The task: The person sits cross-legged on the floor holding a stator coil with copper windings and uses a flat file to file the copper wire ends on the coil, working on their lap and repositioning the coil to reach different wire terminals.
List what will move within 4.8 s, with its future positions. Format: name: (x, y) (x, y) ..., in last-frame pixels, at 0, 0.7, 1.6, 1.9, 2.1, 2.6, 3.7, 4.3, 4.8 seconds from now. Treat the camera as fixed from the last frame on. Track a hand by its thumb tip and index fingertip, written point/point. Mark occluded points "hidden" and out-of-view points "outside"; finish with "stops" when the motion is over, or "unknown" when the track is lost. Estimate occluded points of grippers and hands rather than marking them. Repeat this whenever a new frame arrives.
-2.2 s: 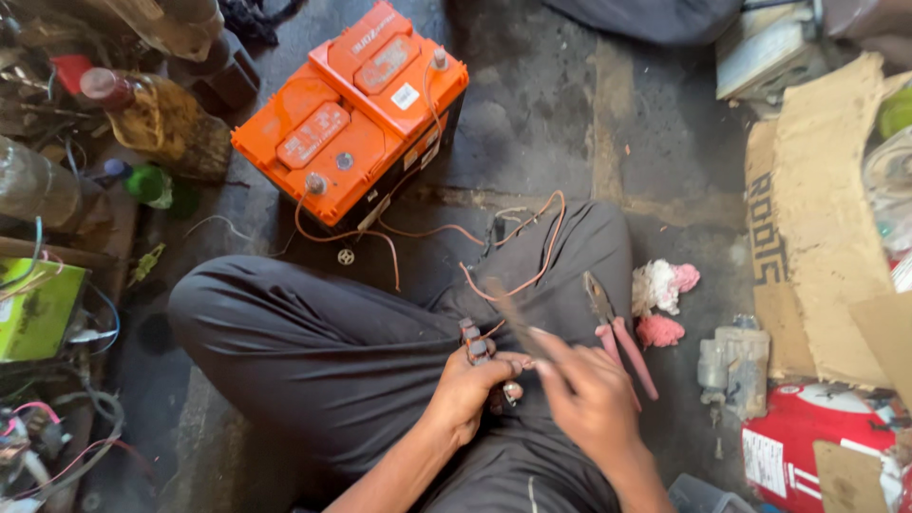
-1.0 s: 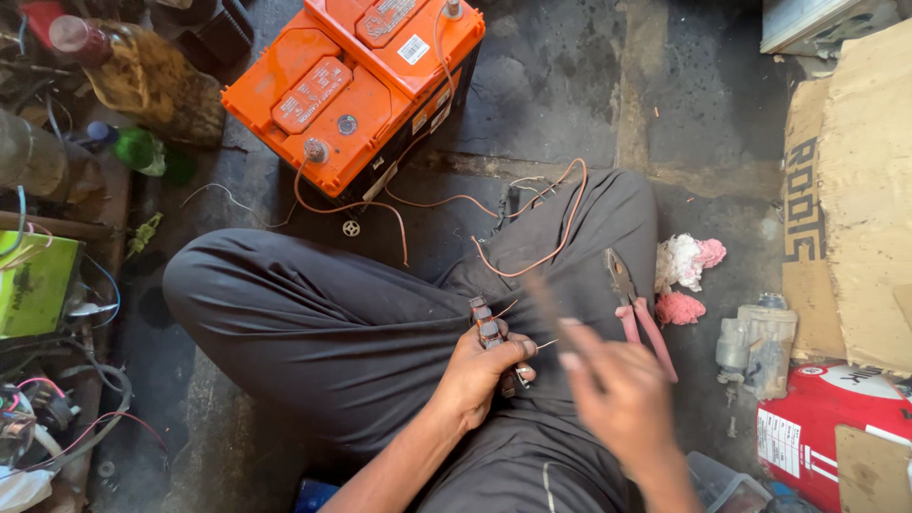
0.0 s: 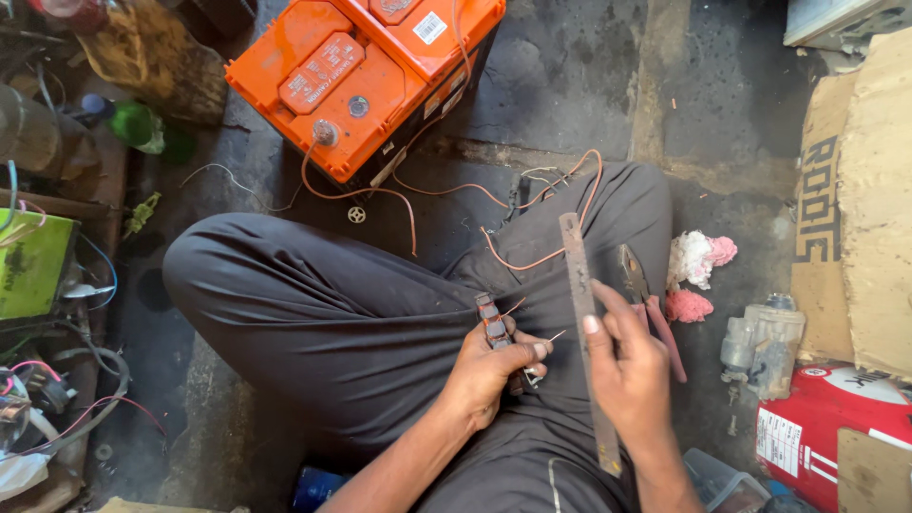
flat metal file: (590, 342) (571, 374) (614, 339) (575, 381) (616, 311) (608, 307) (599, 331) (572, 343) (579, 329)
right hand: (586, 322)/(593, 288) (573, 342)/(584, 298) (611, 316)/(640, 269) (584, 345)/(606, 287) (612, 287)/(643, 234) (605, 283)/(636, 233) (591, 291)/(614, 240) (572, 299)/(588, 246) (583, 288)/(602, 237)

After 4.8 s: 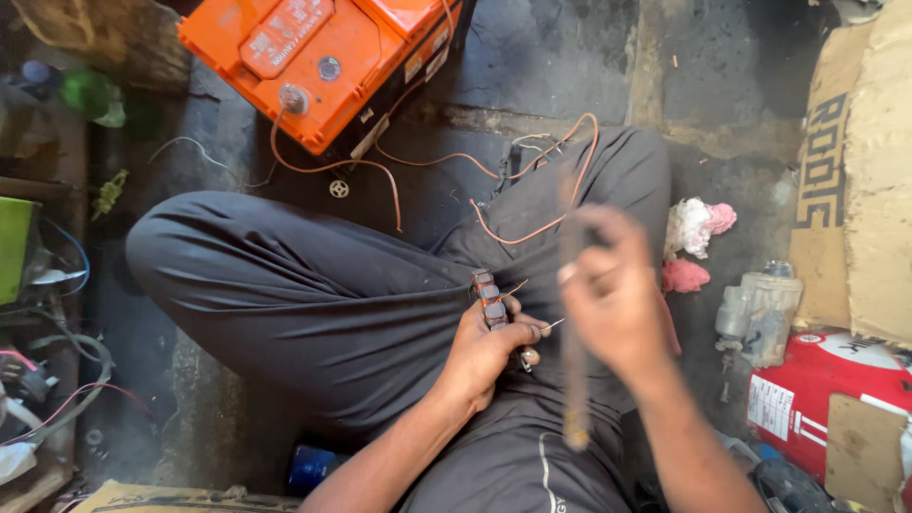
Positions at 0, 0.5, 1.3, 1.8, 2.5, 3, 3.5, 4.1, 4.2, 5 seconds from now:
stator coil with copper windings: (496, 315) (496, 315) (510, 307) (516, 311) (502, 310) (500, 308) (499, 309) (498, 308) (496, 307) (489, 308)
flat metal file: (571, 306) (566, 316) (588, 379) (606, 348) (557, 326) (581, 337) (627, 348) (623, 351) (566, 336) (615, 343)
left hand: (529, 330)/(518, 309) (532, 330)/(518, 309) (549, 321)/(534, 300) (553, 322)/(538, 302) (537, 322)/(527, 301) (536, 323)/(529, 297) (533, 323)/(527, 297) (530, 318)/(526, 292) (530, 316)/(526, 292) (523, 314)/(519, 289)
right hand: (575, 263)/(596, 209) (568, 273)/(584, 220) (582, 358)/(582, 312) (598, 313)/(604, 270) (560, 332)/(556, 305) (582, 344)/(584, 317) (621, 350)/(624, 324) (615, 348)/(618, 323) (572, 341)/(570, 316) (605, 336)/(600, 309)

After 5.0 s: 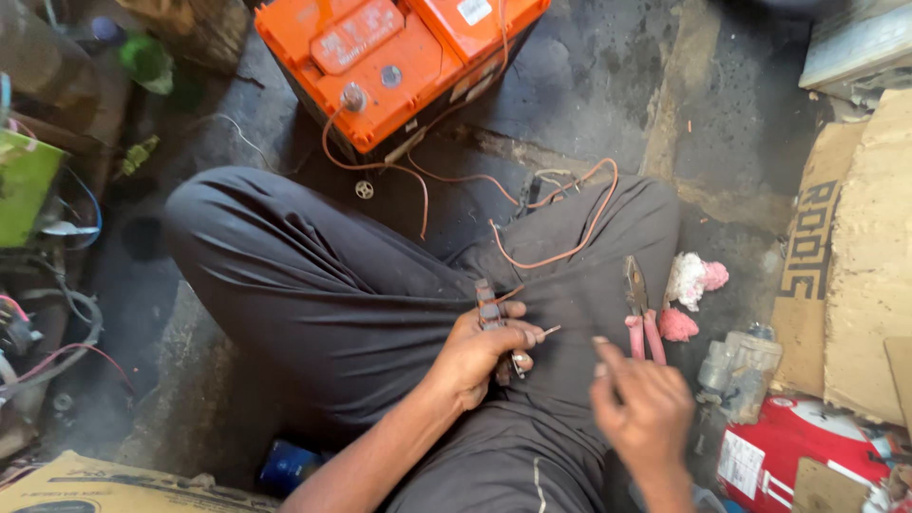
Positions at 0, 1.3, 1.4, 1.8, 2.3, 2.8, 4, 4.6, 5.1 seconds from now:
stator coil with copper windings: (492, 323) (489, 321) (492, 323) (486, 322) (485, 323) (491, 361) (509, 369) (509, 374) (516, 383)
flat metal file: (613, 373) (648, 366) (603, 357) (633, 367) (605, 374) (650, 369) (618, 370) (631, 346) (645, 353)
left hand: (526, 334)/(522, 309) (521, 331)/(519, 305) (525, 335)/(521, 310) (519, 333)/(514, 310) (516, 339)/(514, 313) (552, 394)/(544, 392) (562, 396)/(561, 384) (563, 409)/(556, 399) (569, 425)/(564, 412)
right hand: (603, 365)/(602, 338) (636, 362)/(638, 334) (602, 355)/(603, 329) (623, 360)/(620, 327) (596, 369)/(593, 340) (654, 357)/(671, 315) (622, 366)/(647, 316) (637, 342)/(669, 295) (657, 344)/(689, 295)

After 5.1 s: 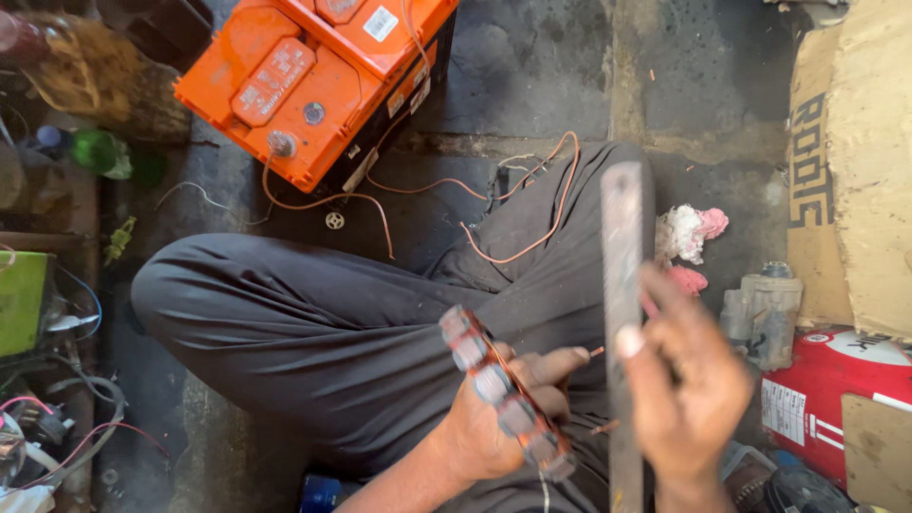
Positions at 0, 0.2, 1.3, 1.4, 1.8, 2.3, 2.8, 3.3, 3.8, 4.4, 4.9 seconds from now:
stator coil with copper windings: (503, 390) (503, 386) (503, 379) (502, 383) (508, 383) (506, 383) (500, 373) (503, 369) (509, 373) stops
flat metal file: (624, 336) (605, 337) (623, 284) (644, 254) (603, 318) (598, 338) (599, 360) (630, 338) (639, 301) (633, 329) (637, 291)
left hand: (564, 422)/(553, 412) (562, 419)/(552, 406) (556, 411)/(550, 408) (556, 406)/(549, 410) (569, 414)/(556, 404) (566, 414)/(549, 404) (559, 410)/(547, 399) (566, 405)/(554, 393) stops
right hand: (634, 325)/(657, 269) (618, 321)/(641, 270) (627, 280)/(654, 227) (646, 251)/(674, 197) (610, 301)/(632, 249) (605, 320)/(626, 269) (613, 334)/(630, 281) (636, 323)/(656, 270) (644, 284)/(667, 230) (633, 302)/(654, 253) (638, 275)/(659, 223)

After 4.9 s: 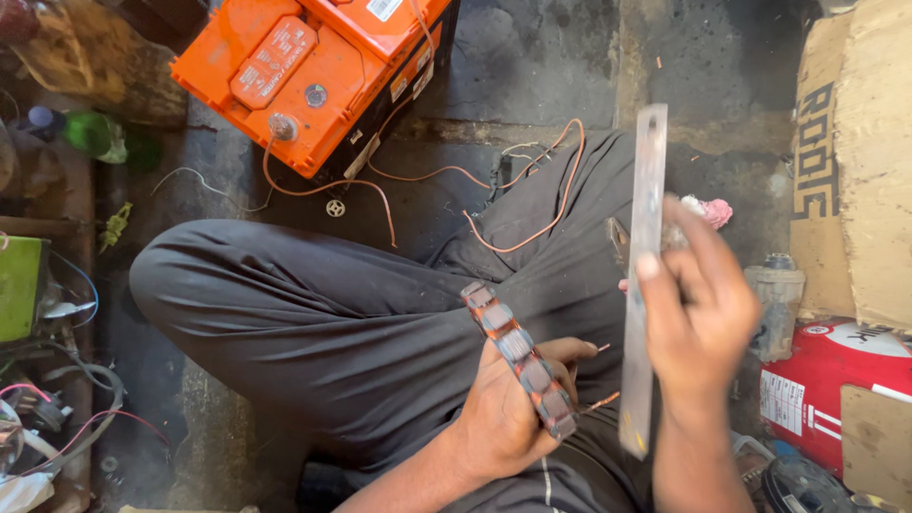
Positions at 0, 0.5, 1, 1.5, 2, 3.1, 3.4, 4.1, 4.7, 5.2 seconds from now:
stator coil with copper windings: (519, 359) (504, 348) (500, 341) (507, 342) (509, 338) (513, 347) (510, 342) (503, 333) (362, 208) (434, 227)
flat metal file: (644, 281) (650, 255) (610, 306) (603, 334) (599, 332) (602, 327) (644, 289) (611, 338) (585, 343) (537, 341)
left hand: (571, 398)/(560, 390) (559, 372)/(553, 381) (559, 369)/(548, 376) (557, 389)/(554, 380) (562, 373)/(557, 378) (561, 389)/(562, 382) (560, 380)/(558, 378) (557, 369)/(552, 368) (432, 250)/(408, 228) (481, 263)/(480, 238)
right hand: (645, 264)/(668, 212) (645, 243)/(670, 191) (614, 290)/(638, 243) (609, 317)/(628, 271) (613, 307)/(634, 259) (602, 300)/(615, 255) (642, 271)/(682, 216) (624, 322)/(646, 270) (601, 321)/(590, 287) outside

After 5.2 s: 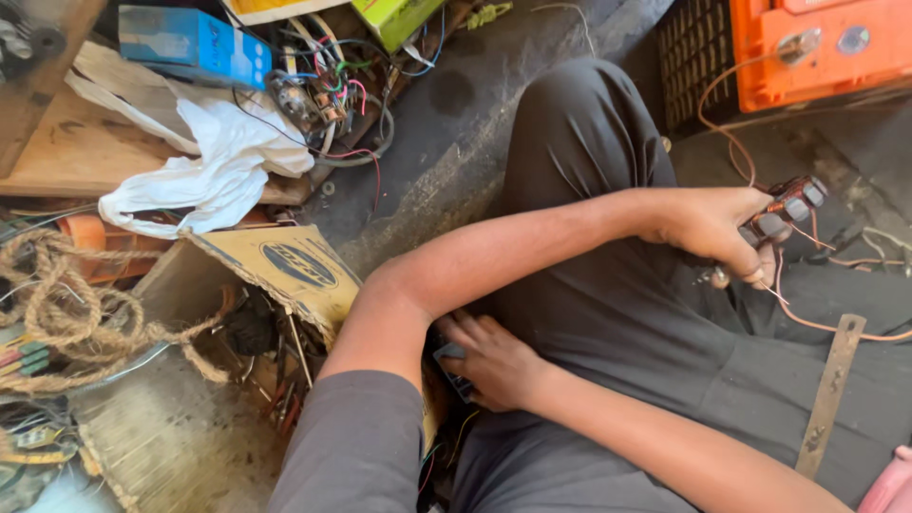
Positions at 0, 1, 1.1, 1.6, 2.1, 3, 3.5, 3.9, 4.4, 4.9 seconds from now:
stator coil with copper windings: (770, 225) (710, 198) (703, 197) (714, 223) (719, 235) (761, 246) (738, 264) (726, 244) (712, 240) (695, 240)
flat metal file: (829, 398) (829, 398) (829, 398) (785, 405) (881, 384) (897, 359) outside (863, 313) (869, 308) (890, 296)
left hand: (790, 292)/(802, 270) (709, 250)/(716, 231) (700, 248)/(707, 220) (729, 265)/(725, 248) (745, 279)/(738, 258) (808, 288)/(803, 261) (750, 316)/(753, 284) (749, 293)/(745, 263) (737, 279)/(727, 255) (714, 266)/(715, 250)
right hand: (474, 398)/(439, 360) (511, 363)/(497, 326) (571, 375)/(576, 329) (716, 400)/(760, 388) (770, 361)/(833, 335) (862, 341)/outside (887, 355)/outside (790, 310)/(825, 287) (762, 308)/(816, 280) (750, 300)/(796, 266)

